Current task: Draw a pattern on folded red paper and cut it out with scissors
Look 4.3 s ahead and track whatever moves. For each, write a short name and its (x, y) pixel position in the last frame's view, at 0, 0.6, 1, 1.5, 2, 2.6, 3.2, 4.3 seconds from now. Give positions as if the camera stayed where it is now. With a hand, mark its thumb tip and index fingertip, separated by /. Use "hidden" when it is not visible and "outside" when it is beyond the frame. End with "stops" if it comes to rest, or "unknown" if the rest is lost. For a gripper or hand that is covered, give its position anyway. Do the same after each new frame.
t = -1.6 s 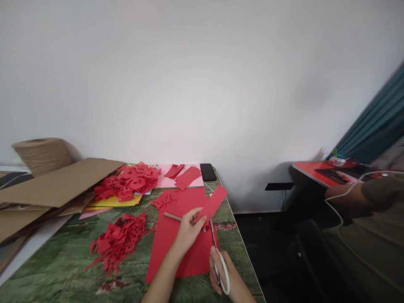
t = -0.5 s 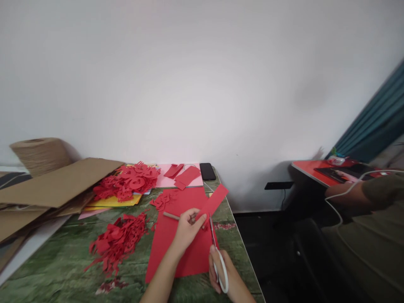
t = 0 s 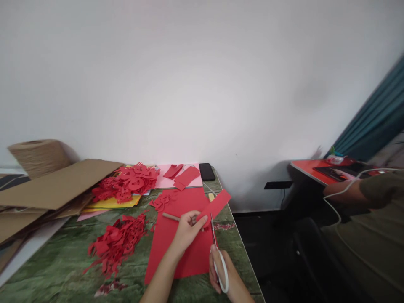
left hand: (209, 217)/(207, 223) (206, 215)/(204, 218) (207, 217)/(205, 221) (205, 216)/(202, 216) (205, 216)/(202, 215) (204, 217)/(202, 215) (200, 211)/(197, 210) (204, 214)/(202, 216)
right hand: (211, 247)/(206, 268) (211, 247)/(205, 268) (211, 247)/(207, 271) (210, 247)/(210, 273) (209, 247)/(212, 275) (210, 247)/(212, 275) (209, 250)/(214, 282) (212, 249)/(209, 275)

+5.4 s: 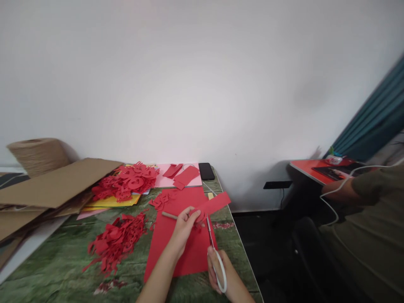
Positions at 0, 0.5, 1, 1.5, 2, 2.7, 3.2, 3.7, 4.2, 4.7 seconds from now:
folded red paper strip: (211, 206) (213, 209) (214, 211) (214, 215) (214, 218) (212, 218) (206, 207) (207, 209) (208, 210) (208, 213)
left hand: (201, 212)/(198, 213) (203, 213)/(198, 217) (203, 214)/(199, 217) (202, 213)/(198, 218) (202, 214)/(197, 220) (201, 214)/(196, 219) (195, 208)/(192, 208) (196, 209)/(191, 209) (197, 210)/(193, 209) (199, 211)/(196, 213)

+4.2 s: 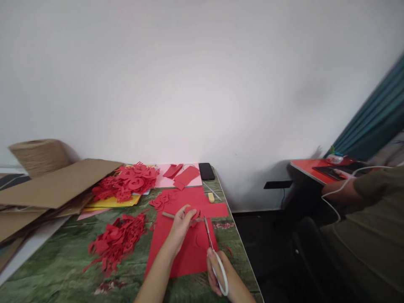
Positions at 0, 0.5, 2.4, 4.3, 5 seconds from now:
left hand: (197, 210)/(193, 209) (199, 211)/(197, 213) (201, 213)/(197, 215) (201, 216)/(195, 210) (200, 218)/(195, 212)
right hand: (208, 249)/(214, 283) (207, 250)/(211, 280) (208, 250)/(204, 269) (209, 247)/(213, 286) (208, 248)/(211, 277)

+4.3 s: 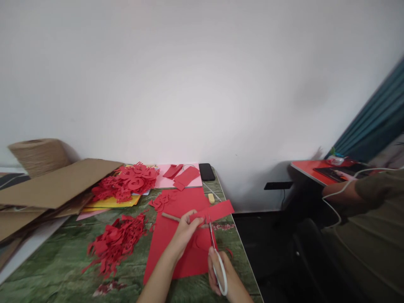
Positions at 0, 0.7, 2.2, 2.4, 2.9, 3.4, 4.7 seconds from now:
left hand: (201, 217)/(195, 211) (200, 219)/(196, 213) (208, 219)/(204, 225) (208, 219)/(204, 224) (208, 218)/(203, 227) (209, 220)/(208, 225) (206, 219)/(205, 225)
right hand: (209, 248)/(213, 288) (208, 249)/(211, 279) (209, 249)/(209, 277) (209, 250)/(210, 278) (213, 252)/(209, 276) stops

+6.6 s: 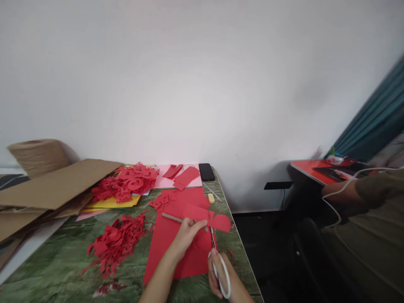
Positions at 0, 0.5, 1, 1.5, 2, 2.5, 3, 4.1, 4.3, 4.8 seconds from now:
left hand: (209, 221)/(206, 227) (209, 221)/(206, 226) (207, 222)/(202, 230) (206, 222)/(199, 228) (205, 222)/(200, 229) (204, 221)/(201, 226) (205, 223)/(201, 227) (206, 221)/(203, 225) (206, 220)/(203, 225) (202, 213)/(199, 222)

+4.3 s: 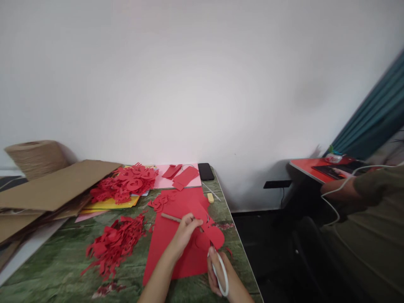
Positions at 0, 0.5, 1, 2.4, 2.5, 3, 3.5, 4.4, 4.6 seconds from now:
right hand: (210, 247)/(199, 270) (208, 250)/(205, 271) (199, 258)/(195, 251) unknown

